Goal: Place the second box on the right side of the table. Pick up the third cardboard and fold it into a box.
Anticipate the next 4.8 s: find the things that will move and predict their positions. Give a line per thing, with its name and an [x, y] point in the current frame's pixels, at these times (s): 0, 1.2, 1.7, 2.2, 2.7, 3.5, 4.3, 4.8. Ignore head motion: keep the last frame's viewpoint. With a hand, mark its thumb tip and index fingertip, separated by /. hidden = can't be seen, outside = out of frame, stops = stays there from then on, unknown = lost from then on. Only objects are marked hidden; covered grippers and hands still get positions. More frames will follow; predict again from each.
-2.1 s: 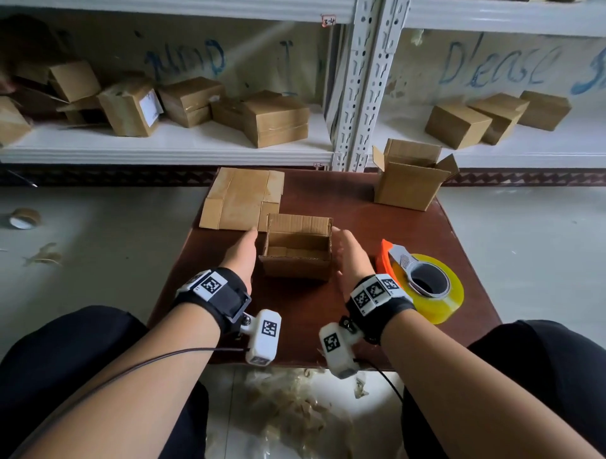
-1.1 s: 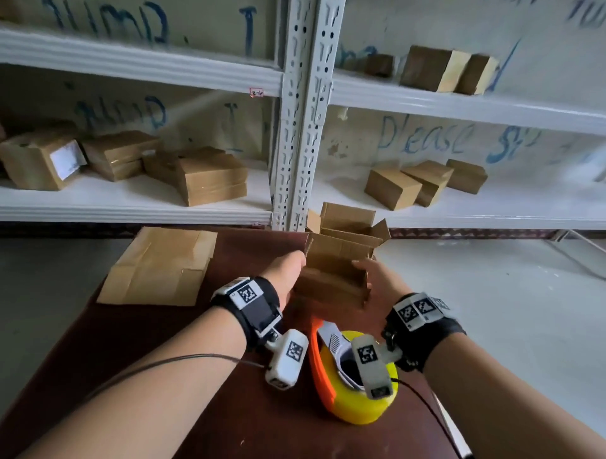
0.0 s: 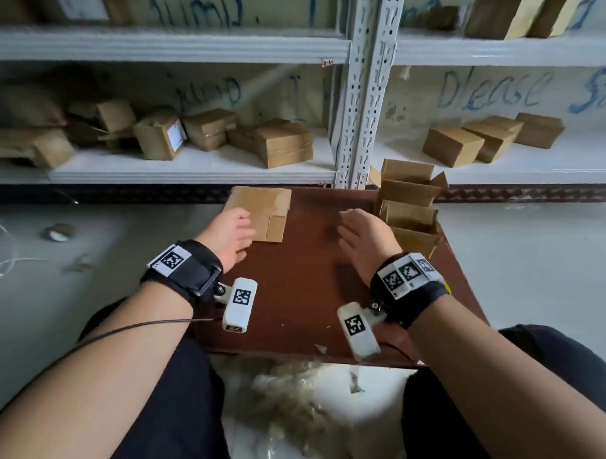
foldable brown cardboard carton: [259, 212] [252, 215] [282, 201] [283, 212] [303, 196] [301, 217] [300, 218] [294, 221]
left hand: [250, 214]/[257, 222] [228, 211]/[224, 219] [260, 224]/[259, 215] [279, 227]/[283, 218] [269, 194]/[245, 197] [269, 229]/[259, 209] [283, 229]/[270, 211] [284, 240]/[265, 203]
right hand: [344, 221]/[335, 216] [287, 190]/[289, 210] [327, 210]/[325, 196] [308, 260]/[299, 214] [332, 213]/[327, 213] [323, 238]/[333, 232] [319, 240]/[326, 224] [311, 249]/[315, 223]

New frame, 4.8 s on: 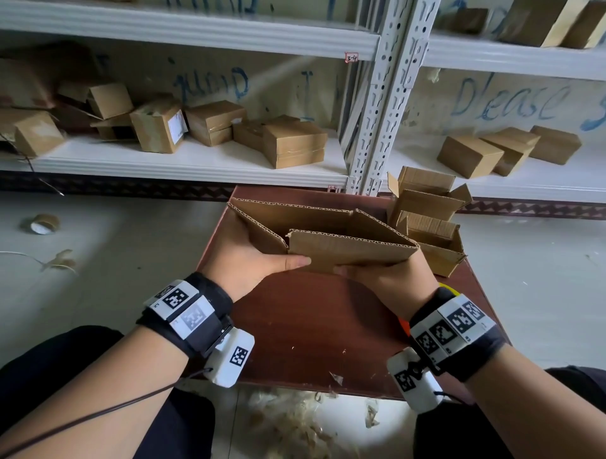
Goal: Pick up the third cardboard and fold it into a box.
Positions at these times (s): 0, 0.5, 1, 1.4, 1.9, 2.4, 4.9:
foldable brown cardboard carton: [322, 237] [332, 248] [321, 219] [328, 218] [327, 230] [337, 235] [325, 219]
left hand: [311, 259]/[287, 213] [304, 304]/[306, 236] [295, 258]/[292, 222] [320, 257]/[296, 193] [319, 250]/[288, 209] [317, 290]/[316, 264] [285, 212]/[306, 202]
right hand: [339, 269]/[345, 239] [329, 291]/[346, 238] [344, 268]/[339, 210] [352, 242]/[348, 208] [349, 270]/[341, 235] [335, 285]/[380, 206] [387, 204]/[350, 195]

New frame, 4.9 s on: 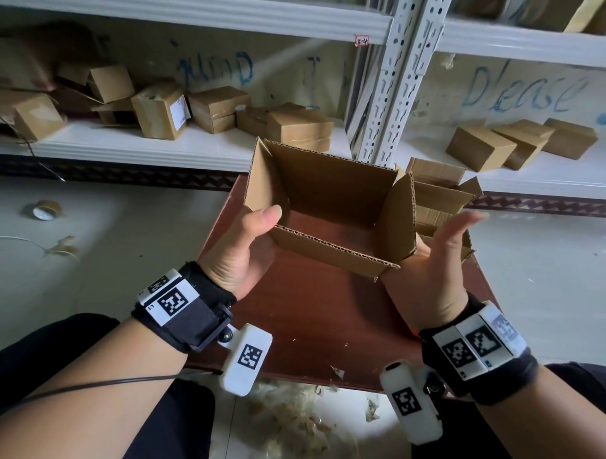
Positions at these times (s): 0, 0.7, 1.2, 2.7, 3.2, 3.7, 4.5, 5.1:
foldable brown cardboard carton: [331, 208] [339, 218] [335, 223] [341, 228] [337, 231] [333, 234] [330, 238] [341, 237]
left hand: [290, 200]/[312, 191] [268, 188]/[296, 183] [267, 194]/[303, 189] [292, 217]/[309, 197] unknown
right hand: [398, 193]/[358, 184] [412, 194]/[380, 182] [403, 202]/[373, 184] [385, 205]/[367, 191] unknown

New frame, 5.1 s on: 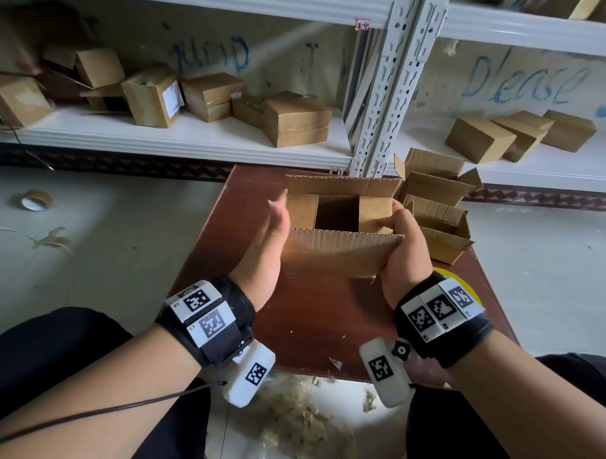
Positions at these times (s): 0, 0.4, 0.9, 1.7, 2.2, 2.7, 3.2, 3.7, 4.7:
foldable brown cardboard carton: [341, 227] [336, 229] [318, 234] [323, 269] [312, 270] [314, 268] [317, 269] [311, 282] [315, 276]
orange tape dispenser with yellow roll: [454, 286] [454, 286] [454, 286] [454, 286] [454, 286] [454, 286] [454, 286] [454, 286] [423, 302]
left hand: [285, 200]/[288, 186] [315, 212]/[286, 181] [307, 212]/[292, 194] [309, 231]/[299, 225] [299, 225]/[283, 216] [288, 220]/[282, 211] [297, 225]/[295, 217] [292, 245]/[287, 231] [359, 259]/[362, 255]
right hand: [382, 217]/[364, 206] [381, 209]/[355, 208] [337, 222]/[373, 178] [362, 211]/[354, 231] [344, 235]/[336, 233] [338, 232]/[336, 222] [341, 232]/[348, 220] [326, 254]/[333, 238] [382, 258]/[399, 248]

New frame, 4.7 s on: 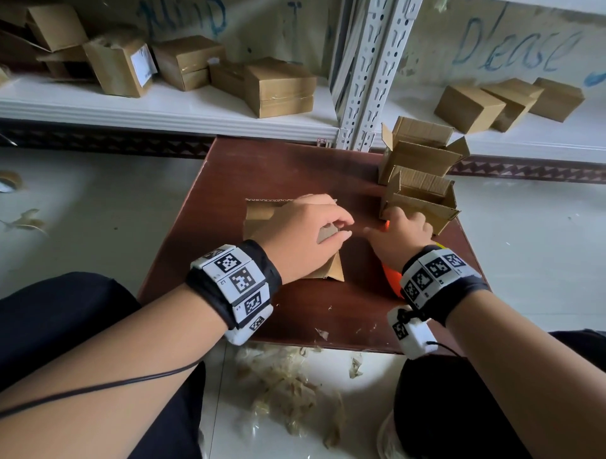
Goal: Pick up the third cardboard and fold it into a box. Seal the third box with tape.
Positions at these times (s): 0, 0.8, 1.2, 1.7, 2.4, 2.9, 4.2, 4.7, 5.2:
orange tape dispenser with yellow roll: [405, 265] [402, 265] [403, 270] [378, 300] [368, 278] [366, 269] [405, 268] [415, 281] [412, 275]
left hand: [344, 228]/[346, 224] [369, 293]/[365, 275] [353, 274]/[340, 275] [335, 224]/[335, 251] [314, 246]/[322, 241] [312, 228]/[319, 236] [201, 161]/[205, 167] [212, 148]/[214, 156] [188, 134]/[190, 139]
right hand: [368, 228]/[386, 218] [389, 250]/[412, 245] [372, 249]/[388, 249] [344, 268]/[356, 280] [347, 254]/[347, 247] [345, 267]/[341, 243] [392, 271]/[384, 238] [390, 277]/[398, 265] [395, 278]/[390, 243]

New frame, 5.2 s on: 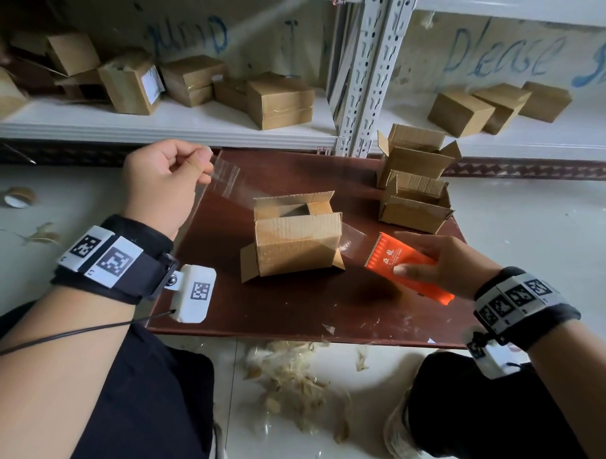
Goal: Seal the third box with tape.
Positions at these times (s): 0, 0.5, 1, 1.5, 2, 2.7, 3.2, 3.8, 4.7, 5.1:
orange tape dispenser with yellow roll: [408, 268] [411, 264] [407, 261] [420, 272] [443, 264] stops
strip of clear tape: [289, 212] [313, 217] [363, 233] [350, 228] [322, 215] [296, 184] [295, 162] [309, 172] [324, 192] [306, 201]
left hand: [205, 149]/[207, 154] [262, 170]/[260, 172] [344, 216]/[344, 225] [307, 172]/[307, 176] [300, 178]/[312, 185] [213, 128]/[221, 132] [204, 153]/[194, 137] [224, 173]/[224, 176] [256, 197]/[257, 198] [248, 209]/[249, 204]
right hand: [394, 272]/[388, 241] [387, 257]/[400, 237] [387, 243]/[412, 243] [395, 250]/[415, 231] [338, 238]/[343, 240] [368, 216]/[383, 225] [380, 159]/[385, 166] [395, 148]/[402, 151] [389, 174]/[392, 177] [360, 189]/[357, 190]

